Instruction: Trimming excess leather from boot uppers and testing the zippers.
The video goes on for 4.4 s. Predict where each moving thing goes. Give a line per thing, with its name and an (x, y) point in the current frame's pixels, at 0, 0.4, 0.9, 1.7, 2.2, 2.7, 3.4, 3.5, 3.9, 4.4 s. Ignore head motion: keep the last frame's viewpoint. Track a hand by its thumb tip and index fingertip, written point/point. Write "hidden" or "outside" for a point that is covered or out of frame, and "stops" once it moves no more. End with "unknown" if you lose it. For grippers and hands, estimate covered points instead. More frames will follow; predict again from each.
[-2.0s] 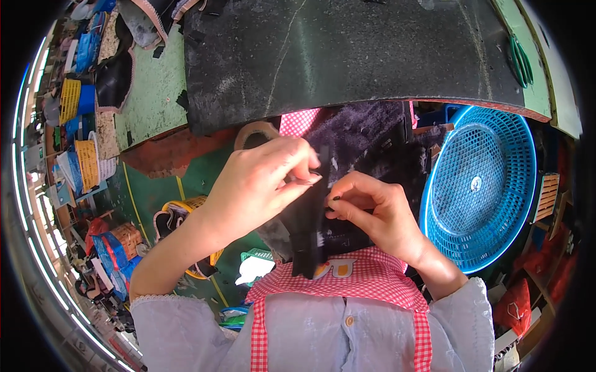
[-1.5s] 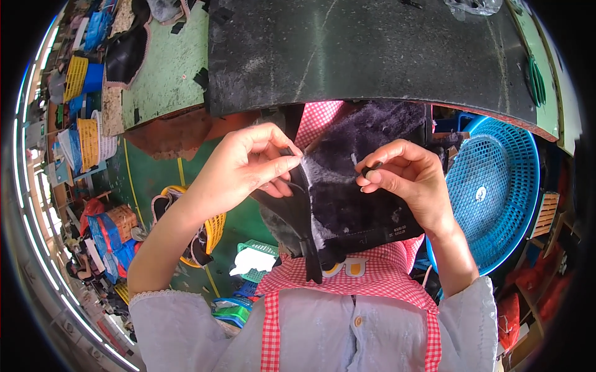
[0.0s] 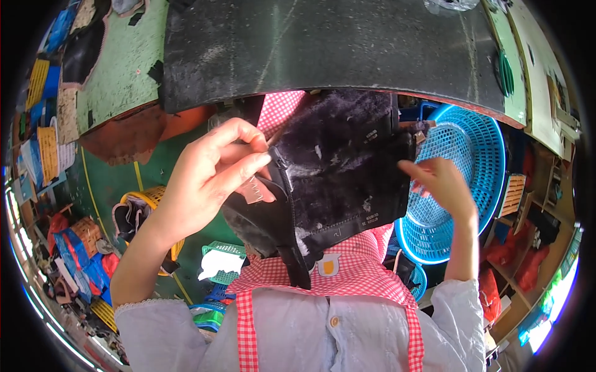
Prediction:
black leather boot upper with fur lining: (317, 191) (311, 208) (304, 202) (293, 216) (295, 214) (297, 214) (294, 219) (286, 223) (305, 210) (313, 4)
left hand: (262, 158)/(260, 154) (274, 192)/(274, 182) (271, 176)/(270, 174) (276, 182)/(282, 171) (285, 187)/(288, 176) (289, 185)/(289, 179) (289, 173)/(287, 174) (284, 171)/(281, 170) (288, 224)/(282, 193) (327, 53)/(321, 36)
right hand: (403, 160)/(420, 181) (336, 186)/(333, 166) (333, 164)/(324, 144) (307, 199)/(314, 192) (308, 198)/(313, 186) (309, 202)/(316, 190) (301, 200)/(293, 191) (302, 215)/(295, 205) (317, 233)/(311, 228) (347, 50)/(347, 25)

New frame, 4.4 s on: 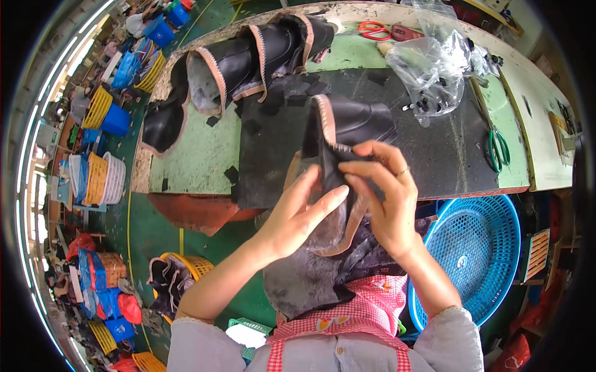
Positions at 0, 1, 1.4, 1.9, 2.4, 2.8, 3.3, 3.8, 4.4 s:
black leather boot upper with fur lining: (335, 153) (331, 203) (337, 211) (321, 148) (320, 147) (314, 156) (314, 148) (316, 144) (307, 152)
green-handled scissors: (494, 135) (494, 135) (494, 135) (494, 135) (499, 140) (461, 116) (349, 92) (334, 94) (336, 88)
left hand: (341, 187)/(341, 171) (276, 195)/(309, 166) (267, 206)/(311, 170) (296, 152)/(306, 117) (299, 146)/(310, 112) (306, 134)/(334, 115) (292, 138)/(320, 72) (301, 132)/(312, 62) (296, 113)/(304, 101)
right hand: (354, 182)/(352, 169) (355, 217)/(375, 172) (357, 219)/(379, 182) (500, 147)/(499, 136) (504, 157)/(505, 144) (436, 136)/(442, 112) (331, 126)/(354, 105) (339, 106)/(348, 89) (336, 114)/(351, 89)

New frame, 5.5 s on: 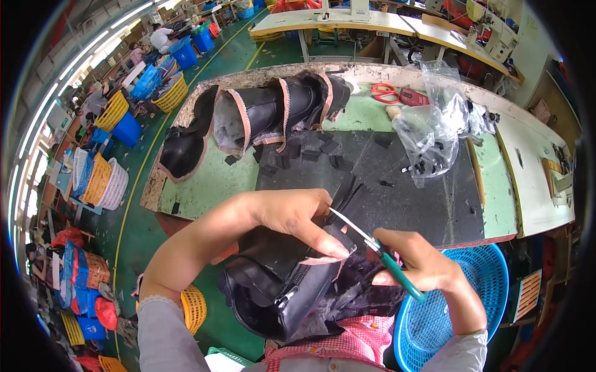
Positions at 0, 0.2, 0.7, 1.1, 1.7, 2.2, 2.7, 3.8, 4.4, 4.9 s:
black leather boot upper with fur lining: (284, 274) (285, 281) (320, 171) (288, 143) (240, 140) (244, 174) stops
black leather boot upper with fur lining: (359, 293) (359, 293) (359, 293) (359, 293) (359, 293) (320, 293) (322, 295) (326, 293) (321, 291) (314, 295)
green-handled scissors: (377, 249) (388, 254) (478, 189) stops
small black zipper slider: (386, 183) (386, 183) (386, 183) (386, 183) (386, 183) (386, 183) (386, 183) (386, 183) (344, 268) (327, 287)
left hand: (341, 258)/(338, 254) (343, 258)/(343, 256) (301, 181)/(290, 173) (266, 136)/(262, 123) (239, 134)/(236, 127) (268, 342)/(289, 313) (310, 283)/(311, 277) (318, 294)/(324, 278) (321, 288)/(320, 287) (319, 287)/(316, 287)
right hand: (368, 283)/(377, 256) (374, 275)/(394, 263) (479, 197)/(489, 194) (391, 193)/(386, 183) (382, 213)/(381, 202) (315, 328)/(314, 316) (316, 307)/(316, 309) (337, 297)/(340, 299) (350, 261)/(344, 256) (332, 289)/(332, 282)

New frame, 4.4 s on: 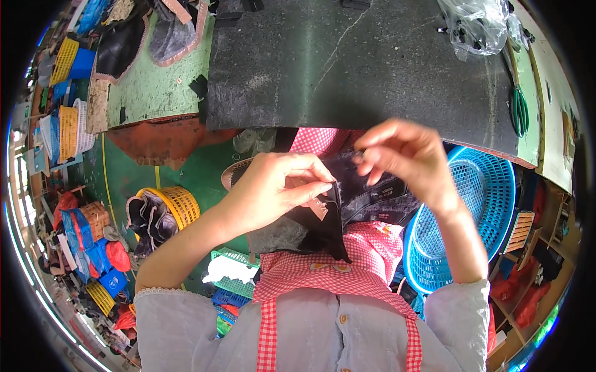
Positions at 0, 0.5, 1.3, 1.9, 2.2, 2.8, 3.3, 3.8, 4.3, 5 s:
black leather boot upper with fur lining: (331, 205) (325, 207) (339, 200) (325, 209) (324, 215) (320, 213) (316, 214) (316, 214) (316, 215) (321, 217)
small black zipper slider: (359, 155) (332, 183) hidden hidden hidden hidden hidden hidden hidden hidden
left hand: (326, 188)/(324, 186) (323, 187)/(319, 187) (314, 202)/(314, 201) (299, 220)/(301, 213) (298, 220)/(301, 212) (307, 204)/(313, 200) (308, 197)/(312, 191) (316, 202)/(318, 195) (320, 208)/(323, 199) (322, 196)/(321, 193)
right hand: (372, 149)/(362, 139) (342, 189)/(342, 179) (380, 201)/(386, 205) (328, 195)/(309, 161) (313, 202)/(302, 173) (359, 191)/(324, 170) (335, 204)/(336, 196) (336, 208)/(340, 198) (338, 210)/(340, 200) (331, 226)/(328, 218)

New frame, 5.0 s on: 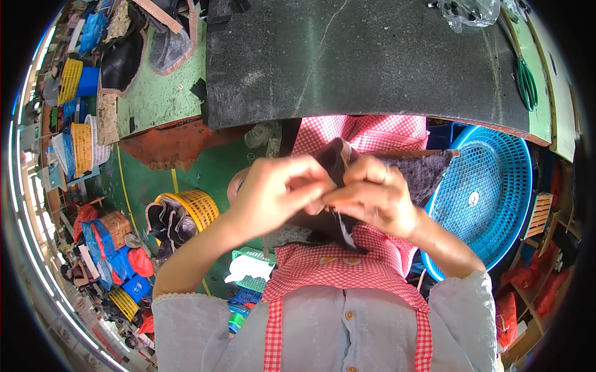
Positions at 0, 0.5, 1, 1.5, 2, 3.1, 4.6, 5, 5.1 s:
black leather boot upper with fur lining: (331, 209) (318, 204) (307, 81) (298, 133) (337, 114) (346, 34) (373, 42) (285, 62) (275, 54)
left hand: (324, 186)/(323, 184) (317, 184)/(312, 166) (325, 152)/(336, 127) (256, 151)/(288, 98) (201, 174)/(279, 81) (273, 104)/(253, 43) (298, 112)/(276, 60) (260, 71)/(282, 8) (241, 62)/(256, 7)
right hand: (336, 216)/(332, 208) (362, 193)/(373, 168) (381, 83)/(387, 71) (362, 110)/(375, 51) (414, 60)/(433, 48) (472, 104)/(465, 84) (497, 94)/(509, 92) (526, 100)/(531, 89) (525, 102)/(528, 88)

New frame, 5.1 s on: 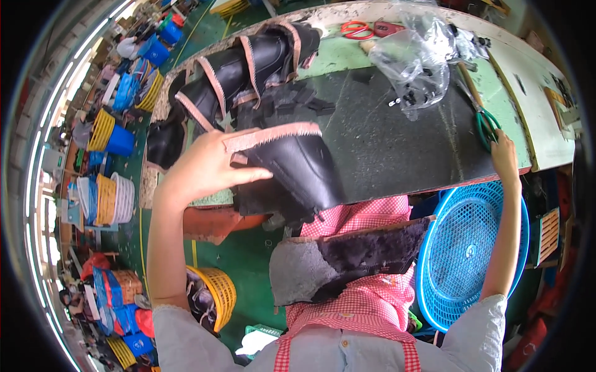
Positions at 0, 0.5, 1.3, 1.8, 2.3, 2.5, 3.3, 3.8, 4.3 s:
black leather boot upper with fur lining: (284, 172) (289, 181) (300, 187) (288, 190) (295, 231) (270, 244) (280, 112) (284, 114) (190, 149)
green-handled scissors: (481, 114) (502, 144) (330, 113) (344, 149) (371, 124) (360, 172) (468, 120) (474, 113) (474, 113)
left hand: (265, 177)/(272, 140) (258, 178)/(275, 142) (311, 167)/(304, 144) (316, 156)/(322, 137) (340, 209)/(312, 199) (316, 212)/(282, 208) (286, 151)/(263, 131) (279, 129)/(268, 110) (198, 153)/(195, 148)
right hand: (496, 143)/(497, 128) (497, 153)/(501, 144) (329, 156)/(345, 121) (340, 172)/(354, 146) (346, 168)/(365, 147) (375, 206)/(369, 191) (458, 128)/(472, 131) (452, 122)/(448, 119) (321, 290)/(313, 260)

